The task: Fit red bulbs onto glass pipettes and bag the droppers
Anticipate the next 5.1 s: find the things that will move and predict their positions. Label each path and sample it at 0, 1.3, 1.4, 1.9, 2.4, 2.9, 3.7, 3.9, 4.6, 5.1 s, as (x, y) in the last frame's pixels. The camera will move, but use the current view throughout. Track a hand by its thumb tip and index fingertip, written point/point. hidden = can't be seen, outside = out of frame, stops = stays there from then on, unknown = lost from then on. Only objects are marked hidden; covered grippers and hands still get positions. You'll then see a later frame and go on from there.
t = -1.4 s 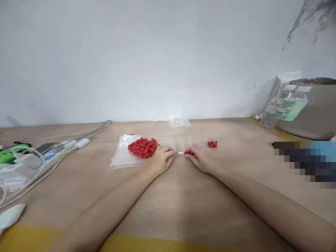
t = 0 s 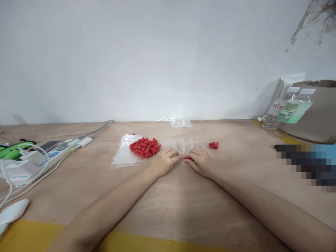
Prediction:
red rubber bulb: (188, 158) (191, 155) (191, 156) (191, 157) (191, 154) (190, 157) (191, 155) (192, 155) (195, 154) (194, 152)
right hand: (187, 158)/(186, 158) (189, 158)/(189, 158) (190, 157)/(189, 159) (188, 158)/(188, 158) (189, 157)/(188, 156) (187, 159)/(186, 159) (190, 158)/(188, 155) (191, 157)/(188, 156) (190, 155)/(188, 156) (191, 157)/(190, 149)

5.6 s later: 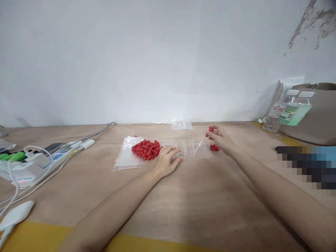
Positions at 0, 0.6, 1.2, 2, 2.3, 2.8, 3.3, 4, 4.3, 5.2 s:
red rubber bulb: (211, 131) (206, 141) stops
clear glass pipette: (201, 143) (211, 151) stops
red rubber bulb: hidden hidden hidden hidden (213, 139) (195, 159) (195, 161) (195, 164) (196, 161) (196, 160)
clear glass pipette: hidden hidden hidden (184, 147) (181, 155) (184, 157) (185, 160) stops
left hand: (181, 158)/(182, 151) (180, 158)/(181, 158) (194, 146)/(188, 146) (183, 146)/(184, 146) (176, 156)/(181, 155) (178, 159)/(183, 157) (180, 161)/(185, 160) (179, 163)/(185, 165) (182, 162)/(186, 160) (182, 163)/(185, 161)
right hand: (206, 133)/(206, 128) (208, 139)/(209, 136) unknown

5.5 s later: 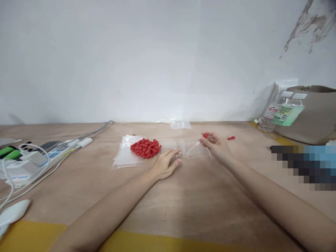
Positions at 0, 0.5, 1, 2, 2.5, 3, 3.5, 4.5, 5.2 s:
red rubber bulb: (205, 136) (203, 137) (196, 145) (196, 145) (198, 144) (202, 139) stops
clear glass pipette: (194, 147) (198, 150) (202, 153) (202, 153) (201, 154) (206, 149) stops
red rubber bulb: (232, 138) (232, 138) (234, 137) (215, 143) (209, 145) (203, 148) (195, 152) (191, 159) (193, 163)
clear glass pipette: hidden hidden hidden hidden hidden (183, 154) (180, 156) (182, 158) (182, 162)
left hand: (180, 161)/(182, 152) (180, 162)/(182, 160) (179, 160)/(181, 157) (187, 144)/(180, 142) (186, 145)/(181, 144) (183, 158)/(179, 159) (177, 160)/(179, 157) (177, 161)/(182, 159) (175, 162)/(182, 161)
right hand: (201, 139)/(202, 135) (201, 138)/(201, 136) (228, 136)/(234, 138) (208, 144)/(205, 140) (198, 151)/(202, 155) (204, 141)/(206, 145) (193, 152)/(194, 150) (189, 161)/(187, 160) (190, 163)/(188, 165)

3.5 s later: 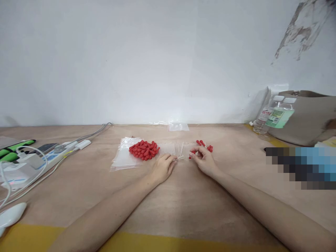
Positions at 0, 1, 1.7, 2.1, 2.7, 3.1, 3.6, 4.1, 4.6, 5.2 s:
red rubber bulb: (192, 153) (188, 160) (189, 164) (186, 166) (188, 163) (191, 159) (190, 161) (189, 163) stops
clear glass pipette: (178, 158) (180, 160) (180, 164) (179, 165) (179, 164) (178, 159) (180, 161) (180, 164) stops
right hand: (191, 154)/(191, 152) (187, 163)/(185, 162) (188, 165)/(186, 166) (187, 168)/(184, 168) (187, 164)/(184, 166) (189, 163)/(185, 160) (186, 163)/(186, 165) (187, 166)/(186, 167) (187, 165)/(186, 165) (185, 168)/(184, 167)

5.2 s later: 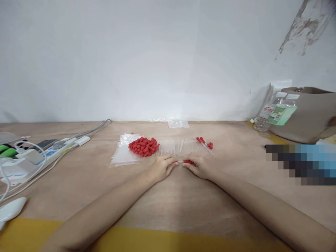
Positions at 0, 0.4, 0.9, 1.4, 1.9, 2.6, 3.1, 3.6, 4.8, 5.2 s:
red rubber bulb: (188, 162) (187, 159) (209, 129) (203, 131) (199, 136) stops
clear glass pipette: (178, 162) (177, 160) (191, 149) (201, 141) (201, 146) stops
red rubber bulb: hidden hidden hidden hidden hidden hidden (214, 145) hidden (189, 157) (190, 159)
clear glass pipette: hidden hidden hidden hidden hidden (183, 140) (179, 154) (177, 154) (180, 157) (182, 159)
left hand: (177, 163)/(179, 162) (178, 161)/(180, 160) (176, 159)/(178, 150) (177, 159)/(178, 159) (182, 146)/(179, 145) (183, 141)/(180, 143) (175, 158)/(176, 158) (173, 158)/(176, 157) (176, 159)/(183, 156) (172, 163)/(185, 157)
right hand: (184, 164)/(183, 164) (183, 161)/(181, 162) (204, 124)/(203, 127) (199, 134)/(204, 132) (205, 143)/(208, 146) (207, 143)/(209, 146) (209, 144)/(211, 146) (204, 133)/(202, 129) (188, 159)/(185, 158) (189, 161)/(186, 162)

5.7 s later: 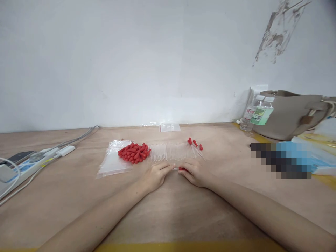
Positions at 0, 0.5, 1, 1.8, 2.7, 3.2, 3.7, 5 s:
red rubber bulb: (182, 169) (181, 165) (206, 124) (193, 141) stops
clear glass pipette: (175, 169) (174, 166) (198, 134) (196, 151) stops
red rubber bulb: (201, 147) (201, 147) (201, 147) (201, 147) (206, 146) (207, 141) (188, 149) (180, 165)
left hand: (168, 170)/(177, 167) (172, 169)/(175, 164) (166, 160)/(166, 153) (167, 160)/(166, 160) (168, 149)/(163, 146) (168, 148)/(166, 147) (165, 164)/(169, 161) (165, 167)/(173, 164)
right hand: (181, 172)/(178, 172) (180, 168)/(175, 167) (201, 124)/(201, 119) (196, 143)/(203, 148) (202, 144)/(203, 147) (202, 142)/(201, 139) (187, 151)/(186, 150) (180, 167)/(177, 168)

